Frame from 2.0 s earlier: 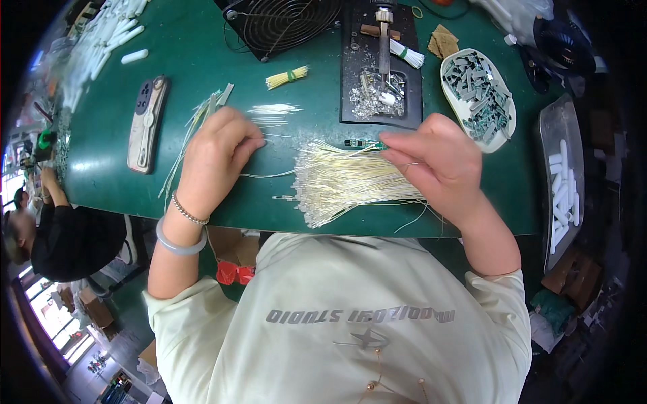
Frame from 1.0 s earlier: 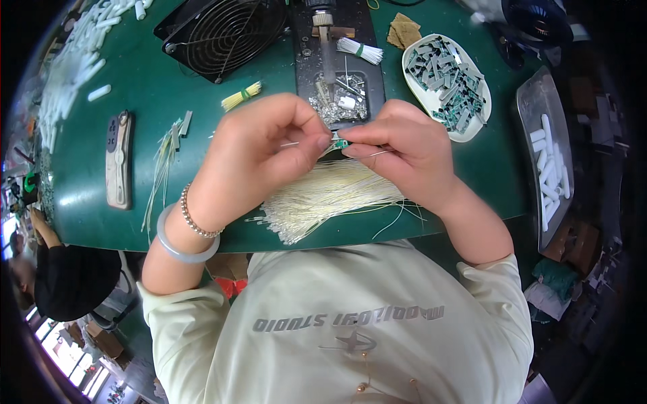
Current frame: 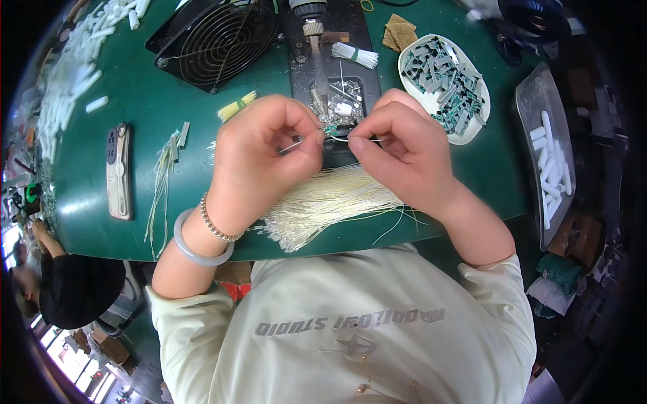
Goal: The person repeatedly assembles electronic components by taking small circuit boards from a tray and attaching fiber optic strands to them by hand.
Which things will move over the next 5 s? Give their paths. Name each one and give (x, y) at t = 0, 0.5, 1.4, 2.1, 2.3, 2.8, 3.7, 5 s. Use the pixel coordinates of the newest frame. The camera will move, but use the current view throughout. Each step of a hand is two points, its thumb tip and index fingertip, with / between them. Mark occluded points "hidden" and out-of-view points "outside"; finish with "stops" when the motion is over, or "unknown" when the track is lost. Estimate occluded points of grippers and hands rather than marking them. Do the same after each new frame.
small green circuit board with leads: (329, 131) (327, 122) (322, 115) (323, 122) (323, 118) (324, 117) (327, 123) (181, 137)
short white wire: (293, 145) (291, 138) (285, 131) (288, 138) (286, 131) (287, 131) (292, 136) hidden
thin silver solder wire: (356, 140) (346, 128) (341, 120) (339, 129) (339, 122) (341, 118) (354, 119) hidden
left hand: (319, 143)/(311, 134) (317, 132)/(307, 125) (312, 124)/(300, 116) (310, 134)/(300, 127) (312, 126)/(298, 120) (312, 124)/(298, 116) (306, 131)/(300, 127) (180, 151)/(174, 143)
right hand: (357, 148)/(356, 136) (354, 138)/(355, 127) (350, 130)/(352, 119) (348, 137)/(349, 126) (348, 129)/(349, 118) (351, 127)/(352, 118) (362, 126)/(368, 117) (424, 95)/(430, 89)

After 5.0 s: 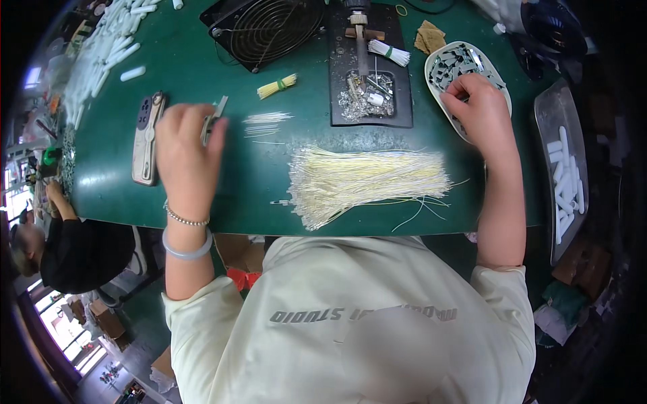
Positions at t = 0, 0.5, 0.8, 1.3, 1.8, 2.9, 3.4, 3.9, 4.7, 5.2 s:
small green circuit board: hidden hidden hidden (444, 72) (339, 160) (361, 137) (360, 131) (363, 113) (369, 95) (370, 93)
short white wire: (266, 142) (266, 142) (266, 142) (270, 142) (326, 144) (331, 151) (335, 143) (334, 124) hidden hidden
thin silver solder wire: hidden hidden hidden hidden (377, 159) hidden hidden (385, 119) (377, 101) (375, 100)
left hand: (215, 121)/(211, 112) (258, 138)/(253, 133) (257, 138)/(251, 133) (258, 136)/(254, 133) (304, 154)/(300, 144) (347, 152)/(344, 144) (340, 143)/(336, 137) (347, 124)/(340, 120) (354, 111)/(343, 106) (339, 108)/(337, 104)
right hand: (449, 97)/(455, 93) (452, 90)/(451, 74) (450, 88)/(446, 74) (453, 80)/(449, 71) (357, 159)/(351, 144) (374, 144)/(365, 129) (373, 137)/(366, 126) (397, 126)/(397, 120) (385, 110)/(393, 103) (383, 112)/(398, 107)

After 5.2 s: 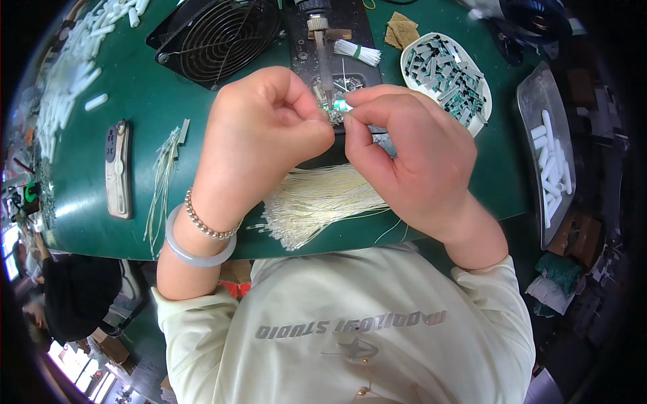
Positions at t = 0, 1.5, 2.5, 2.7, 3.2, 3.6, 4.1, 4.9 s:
small green circuit board: (339, 105) (340, 106) (338, 140) (337, 146) (334, 153) (335, 159) (375, 142) (354, 208)
short white wire: hidden hidden (306, 158) (304, 163) (303, 171) (310, 174) (359, 154) hidden
long pale yellow and white wire pair: hidden hidden hidden hidden hidden hidden (307, 182) (252, 196)
thin silver solder wire: (344, 114) (346, 115) (374, 154) (372, 164) (365, 168) (363, 179) (372, 186) (384, 194)
left hand: (306, 124)/(303, 120) (315, 124)/(306, 119) (311, 154)/(306, 152) (310, 161)/(304, 160) (310, 168)/(305, 167) (308, 170)/(305, 167) (293, 192)/(294, 183) (228, 207)/(229, 199)
right hand: (355, 126)/(370, 122) (354, 123)/(360, 117) (359, 147)/(358, 128) (355, 160)/(346, 139) (355, 165)/(347, 146) (356, 171)/(346, 153) (393, 158)/(396, 144) (379, 198)/(378, 189)

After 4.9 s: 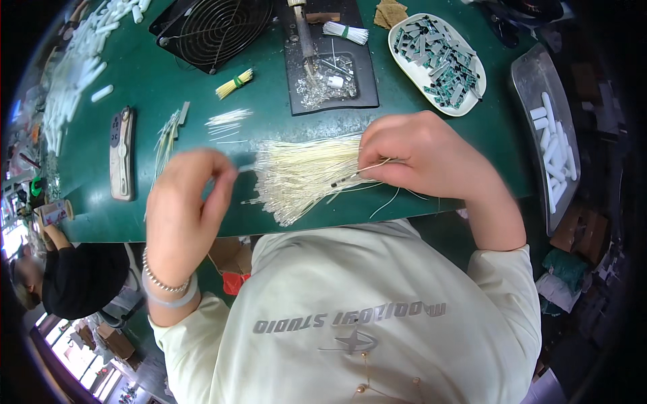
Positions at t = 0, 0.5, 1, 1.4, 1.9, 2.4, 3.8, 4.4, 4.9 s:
small green circuit board: (346, 180) (337, 160) (328, 154) (329, 149) (327, 118) (321, 106) (317, 75) (316, 89) (324, 101)
long pale yellow and white wire pair: (244, 169) (290, 145) (307, 140) (316, 139) (314, 119) (307, 109) (303, 77) (305, 91) (296, 121)
thin silver solder wire: (376, 166) (371, 144) (362, 137) (359, 134) (366, 119) (354, 114) (328, 85) (328, 91) (333, 88)
left hand: (220, 179)/(221, 171) (293, 150)/(289, 150) (297, 148)/(295, 144) (318, 151)/(312, 138) (316, 128)/(311, 124) (312, 119)/(305, 115) (305, 88)/(297, 87) (309, 104)/(299, 101) (315, 116)/(307, 112)
right hand: (371, 170)/(369, 160) (359, 148)/(360, 140) (343, 140)/(339, 126) (341, 141)/(338, 130) (341, 118)/(336, 105) (338, 117)/(327, 100) (339, 95)/(342, 89) (339, 101)/(339, 94) (339, 103)/(346, 89)

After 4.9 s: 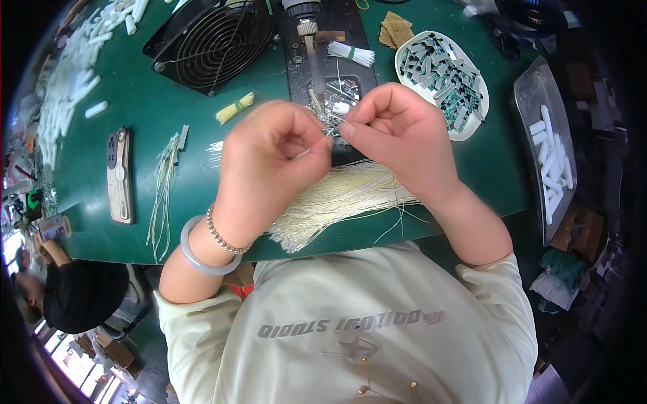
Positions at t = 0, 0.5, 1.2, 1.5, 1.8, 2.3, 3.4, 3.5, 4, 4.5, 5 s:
small green circuit board: (332, 132) (335, 137) (328, 119) (330, 116) (328, 115) (328, 123) (317, 178) (316, 183) (315, 178) (330, 173) (330, 159)
long pale yellow and white wire pair: (303, 153) (303, 158) hidden hidden hidden hidden hidden (244, 214) (279, 197) hidden hidden
short white wire: hidden hidden hidden hidden hidden hidden (246, 167) (248, 167) (282, 171) (292, 178) (291, 170)
thin silver solder wire: (341, 119) (340, 121) (338, 124) (339, 120) (337, 120) (346, 114) hidden hidden hidden (362, 167) (359, 153)
left hand: (323, 147)/(315, 144) (327, 149)/(317, 145) (319, 129)/(306, 127) (317, 124)/(304, 123) (316, 122)/(303, 122) (313, 135)/(304, 131) (233, 171)/(226, 164) (236, 174)/(230, 167) (267, 181)/(255, 164) (312, 179)/(309, 173) (315, 176)/(311, 167)

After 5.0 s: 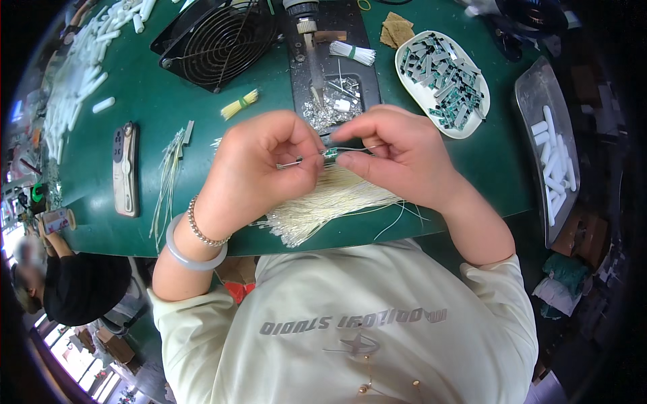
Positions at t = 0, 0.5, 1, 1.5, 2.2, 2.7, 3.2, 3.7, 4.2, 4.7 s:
small green circuit board: (330, 154) (326, 127) (324, 115) (322, 115) (321, 115) (320, 117) (321, 116) (320, 120) (320, 115) (316, 107)
short white wire: (291, 164) (288, 142) (291, 129) (285, 133) (283, 134) (282, 137) (284, 136) (282, 140) (284, 135) (292, 118)
thin silver solder wire: (358, 148) (342, 133) (341, 121) (337, 121) (338, 119) (336, 122) (337, 123) (336, 122) (336, 120) (333, 113)
left hand: (315, 170)/(311, 161) (312, 140)/(304, 135) (313, 125)/(302, 122) (312, 130)/(301, 125) (311, 127)/(301, 125) (309, 130)/(298, 126) (309, 128)/(299, 125) (310, 131)/(300, 126) (310, 127)/(299, 124) (307, 117)/(297, 115)
right hand: (348, 163)/(342, 143) (351, 145)/(356, 139) (351, 134)/(355, 128) stops

